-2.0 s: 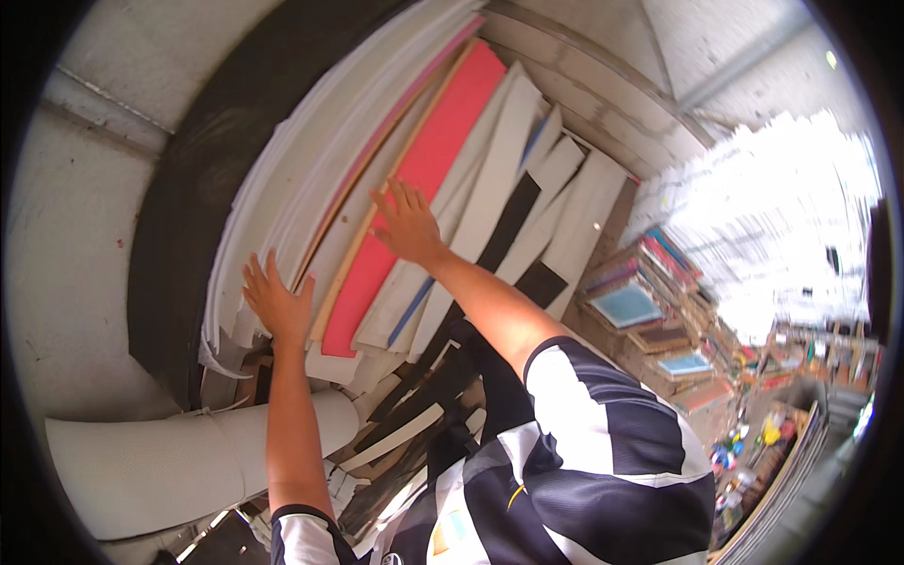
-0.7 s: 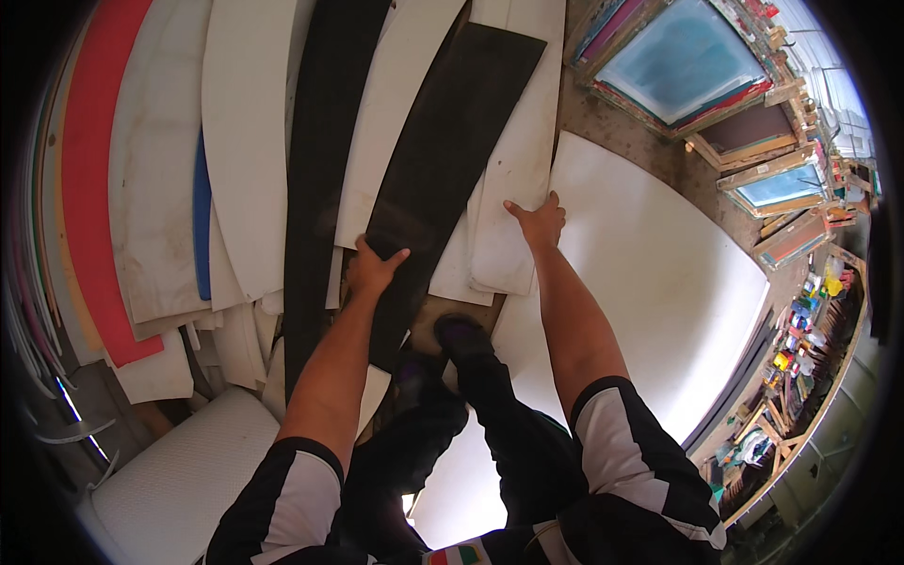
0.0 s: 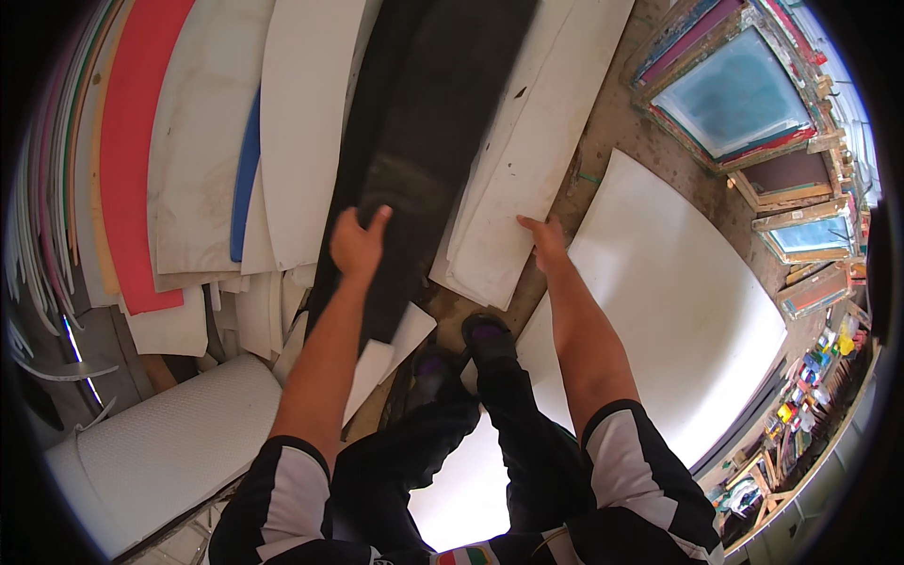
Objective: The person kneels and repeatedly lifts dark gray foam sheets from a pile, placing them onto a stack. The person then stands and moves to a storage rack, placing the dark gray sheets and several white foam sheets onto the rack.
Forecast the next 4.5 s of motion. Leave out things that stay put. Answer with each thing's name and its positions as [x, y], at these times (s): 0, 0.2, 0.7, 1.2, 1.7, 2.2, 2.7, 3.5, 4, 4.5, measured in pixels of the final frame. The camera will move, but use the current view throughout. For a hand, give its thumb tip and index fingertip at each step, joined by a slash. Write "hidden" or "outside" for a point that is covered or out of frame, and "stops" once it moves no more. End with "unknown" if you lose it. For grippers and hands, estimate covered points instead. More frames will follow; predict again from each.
short black foam sheet: [424, 148] [383, 134] [380, 135] [275, 87] hidden hidden hidden hidden hidden hidden
long black foam sheet: [353, 148] [356, 304] [327, 355] [238, 215] hidden hidden hidden hidden hidden hidden
bundle of scuffed white foam sheets: [525, 141] [518, 138] [490, 151] [310, 242] [248, 242] [329, 122] hidden hidden hidden hidden
left hand: [386, 209]/[351, 208] [355, 200]/[320, 200] [362, 212]/[349, 198] [268, 210]/[319, 227] [249, 273]/[278, 259] [271, 282]/[306, 225] unknown
right hand: [518, 214]/[534, 212] [508, 203]/[520, 202] [501, 217]/[523, 189] [356, 479]/[383, 414] [371, 255]/[390, 245] [425, 269]/[438, 273] outside/[401, 59] unknown

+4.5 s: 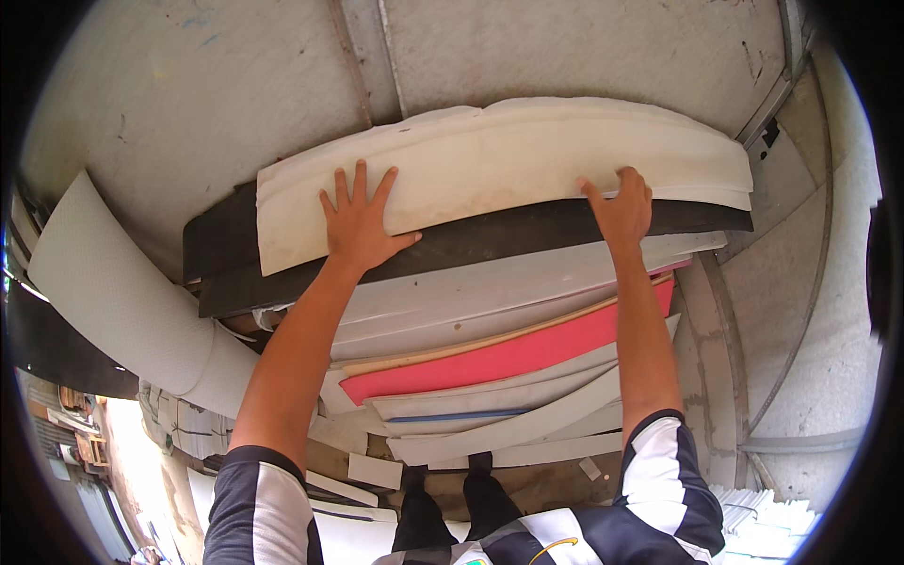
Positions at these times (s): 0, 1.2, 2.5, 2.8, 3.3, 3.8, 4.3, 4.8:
bundle of scuffed white foam sheets: [501, 158] [477, 164] [406, 153] hidden hidden hidden hidden hidden
long white foam strip: [523, 428] [523, 428] [523, 428] [557, 421] [541, 424] [551, 435] [547, 430] [542, 406]
bundle of white foam strips: [544, 452] [544, 452] [544, 452] [544, 452] [544, 452] [582, 463] stops
left hand: [411, 238]/[390, 168] [412, 179]/[379, 130] [470, 424]/[468, 393] [489, 454]/[484, 429] [504, 442]/[506, 420] [522, 439]/[524, 425] [536, 422]/[535, 407] [518, 431]/[520, 418]
right hand: [582, 184]/[618, 165] [518, 202]/[524, 150] [517, 439]/[546, 425] [515, 474]/[525, 478] [527, 446]/[522, 460] [527, 445]/[526, 460] [529, 451]/[520, 456] [528, 432]/[532, 440]

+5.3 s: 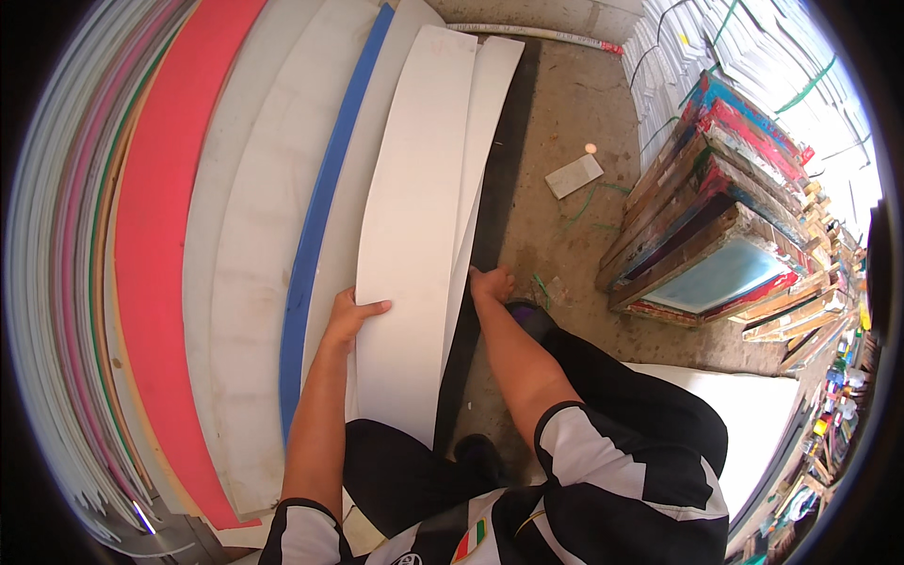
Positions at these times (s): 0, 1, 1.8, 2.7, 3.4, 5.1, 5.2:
long white foam strip: [410, 240] [443, 247] [477, 239] [425, 247] [413, 252] [431, 277] [430, 276]
bundle of white foam strips: [476, 155] [499, 164] [470, 190] [408, 198] [369, 254] [232, 336] [232, 334]
blue foam sheet: [316, 219] [316, 219] [388, 189] [328, 202] [327, 204] [367, 278] [367, 277]
red foam sheet: [151, 247] [151, 247] [151, 247] [151, 247] [151, 247] [368, 227] [363, 297]
light orange foam sheet: [120, 296] [120, 296] [120, 296] [120, 296] hidden [344, 207] [347, 300]
wide off-white foam sheets: [240, 233] [240, 233] [240, 233] [253, 252] [260, 253] [400, 242] [396, 285]
left hand: [393, 304]/[381, 288] [427, 311]/[421, 290] [379, 279]/[364, 265] [337, 307]/[312, 291] [338, 312]/[316, 298] [319, 293]/[287, 274] [316, 295]/[279, 274]
right hand: [474, 267]/[503, 268] [467, 270]/[476, 253] [510, 268]/[509, 246] [443, 281]/[471, 269] [422, 303]/[473, 251] [435, 295]/[483, 273] [435, 294]/[484, 273]

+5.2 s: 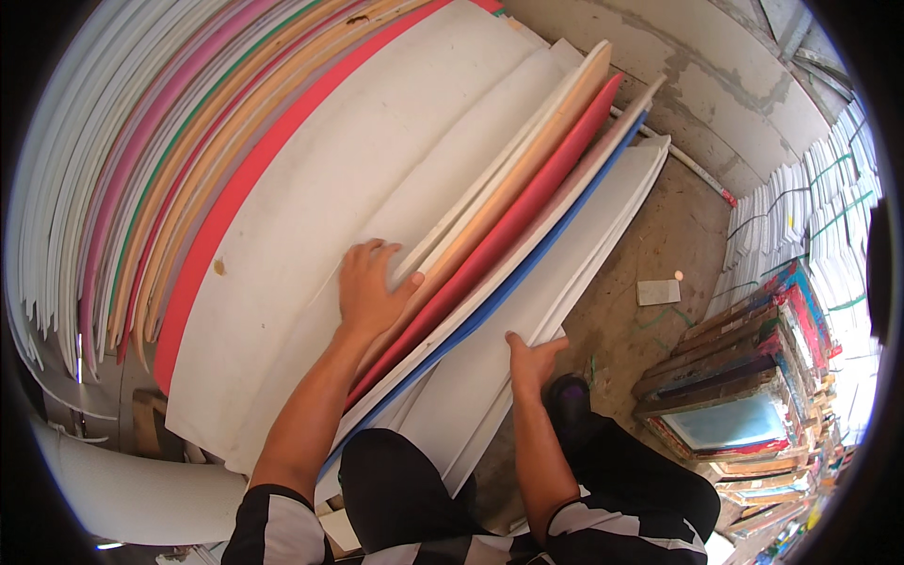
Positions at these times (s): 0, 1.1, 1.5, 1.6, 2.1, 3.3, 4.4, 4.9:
long white foam strip: [530, 318] [485, 353] [471, 380] [472, 379] [481, 421] stops
narrow black foam strip: hidden [651, 177] [645, 187] [645, 185] hidden hidden hidden [594, 313]
blue foam sheet: [501, 294] [493, 313] [492, 318] [491, 316] [515, 361] stops
white foam sheet with brown spot: [318, 205] [335, 202] [407, 255] [401, 254] [396, 264] [289, 211] [311, 202] [311, 202]
white foam sheet: hidden hidden hidden hidden hidden [413, 324] [413, 324] [420, 285]
left hand: [423, 281]/[393, 243] [298, 247]/[258, 220] [373, 311]/[357, 295] [369, 310]/[346, 287] [370, 323]/[351, 289] [281, 328]/[246, 284] [276, 323]/[240, 288] [361, 366]/[352, 350]
right hand: [511, 333]/[558, 335] [512, 330]/[552, 324] [513, 329]/[554, 324] [516, 330]/[554, 324] [555, 264]/[598, 242] [400, 152]/[366, 135] [415, 152]/[388, 125] [505, 211]/[495, 198]

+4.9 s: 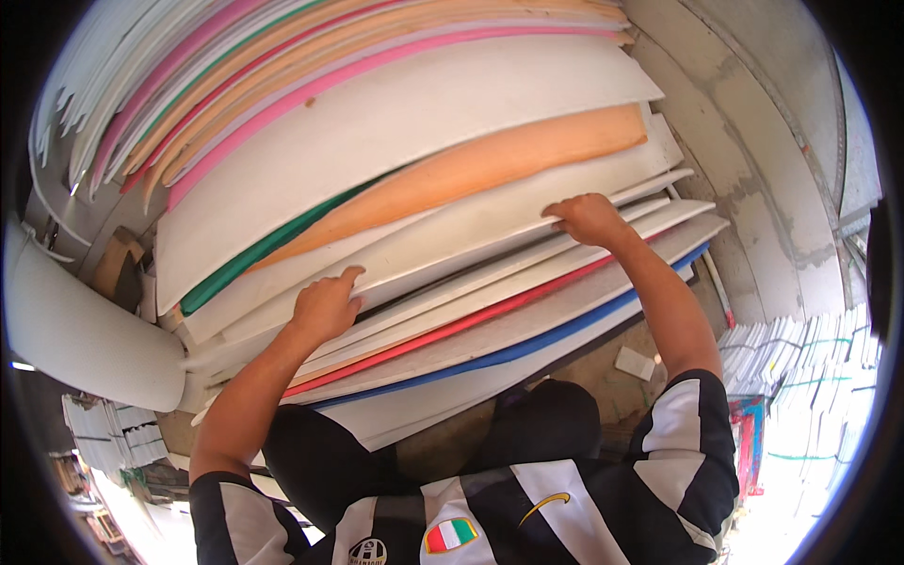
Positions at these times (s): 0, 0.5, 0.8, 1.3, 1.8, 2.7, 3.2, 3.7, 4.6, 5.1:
white foam sheet: [452, 254] [377, 112] [405, 117] [373, 116] [378, 119] [412, 127] stops
white foam sheet: [459, 290] [459, 290] [459, 290] [459, 290] [459, 290] [448, 278] [375, 157] [332, 70] [360, 91] [394, 93]
left hand: [363, 301]/[360, 282] [217, 220]/[233, 175] [281, 224]/[276, 181] [301, 209]/[287, 169] [312, 181]/[299, 149] [364, 322]/[362, 304] [220, 322]/[234, 267] [167, 248]/[175, 183] [257, 210]/[250, 171] [303, 241]/[291, 208]
right hand: [552, 229]/[548, 214] [607, 85]/[576, 62] [545, 101]/[517, 82] [503, 120]/[495, 84] [498, 113]/[498, 84] [532, 253]/[524, 237] [651, 99]/[634, 74] [607, 52]/[581, 27] [550, 84]/[532, 57] [520, 144]/[512, 115]

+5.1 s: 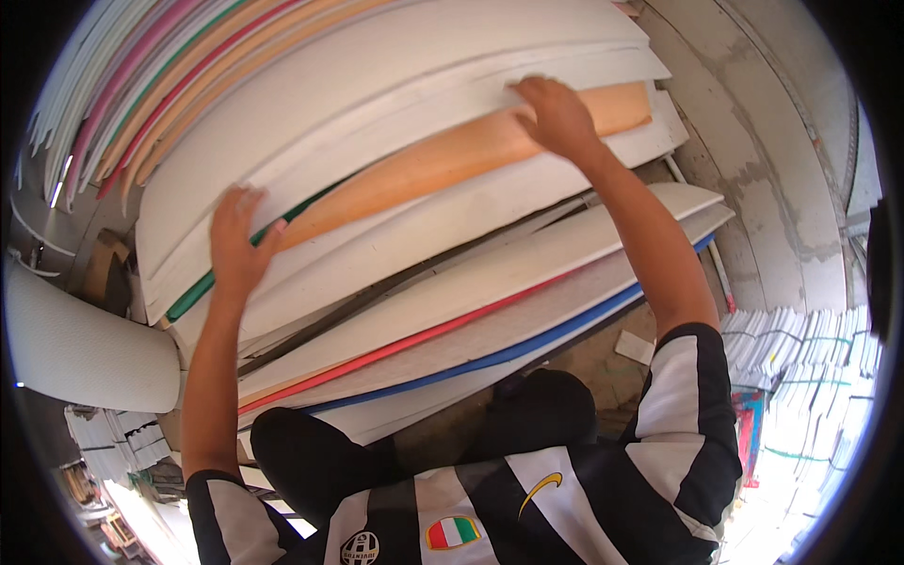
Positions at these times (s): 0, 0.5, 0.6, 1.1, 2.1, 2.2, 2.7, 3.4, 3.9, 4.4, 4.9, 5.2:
light orange foam sheet: hidden [454, 297] [454, 297] [454, 297] [454, 297] [454, 297] [454, 297] [479, 284] [451, 264] [354, 99] [335, 101] [368, 62]
white foam sheet: [452, 294] [454, 276] [440, 266] [344, 155] [348, 74] [341, 75] [399, 57] [368, 73] stops
left hand: [287, 231]/[271, 196] [361, 344]/[361, 312] [332, 345]/[333, 314] [161, 336]/[160, 290] [290, 173]/[280, 126] [290, 176]/[278, 128] [282, 176]/[273, 129] [409, 350]/[405, 312] [343, 320]/[343, 293] [132, 311]/[133, 254] [264, 198]/[250, 150] [247, 183]/[234, 138]
right hand: [523, 120]/[514, 88] [552, 244]/[533, 233] [558, 230]/[539, 216] [623, 96]/[602, 68] [544, 54]/[515, 22] [542, 56]/[513, 23] [539, 51]/[508, 21] [549, 263]/[534, 227] [552, 232]/[550, 216] [656, 64]/[643, 33] [533, 70]/[510, 40] [504, 50]/[481, 22]

